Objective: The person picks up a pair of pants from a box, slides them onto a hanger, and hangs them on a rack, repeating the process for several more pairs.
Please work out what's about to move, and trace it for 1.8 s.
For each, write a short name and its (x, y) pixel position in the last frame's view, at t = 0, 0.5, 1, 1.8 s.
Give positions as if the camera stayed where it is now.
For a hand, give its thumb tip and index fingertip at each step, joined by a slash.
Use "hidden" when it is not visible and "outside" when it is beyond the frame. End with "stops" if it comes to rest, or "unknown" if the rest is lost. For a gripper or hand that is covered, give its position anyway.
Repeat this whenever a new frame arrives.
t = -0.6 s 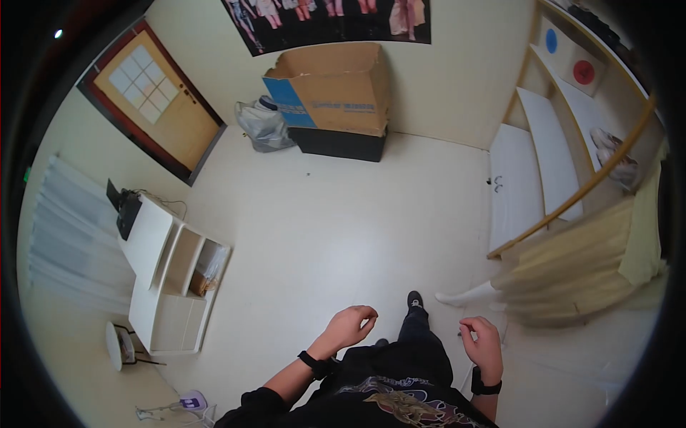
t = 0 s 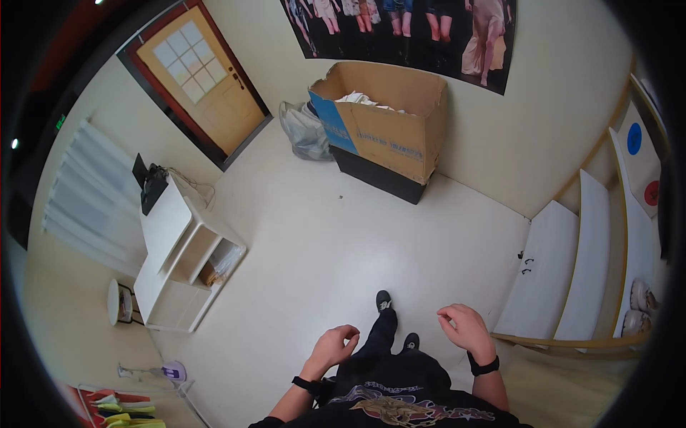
left hand: (357, 336)/(357, 334) (357, 218)/(358, 220) (317, 192)/(317, 195) (320, 102)/(314, 99)
right hand: (442, 320)/(441, 316) (399, 205)/(399, 204) (342, 149)/(342, 149) (360, 111)/(363, 113)

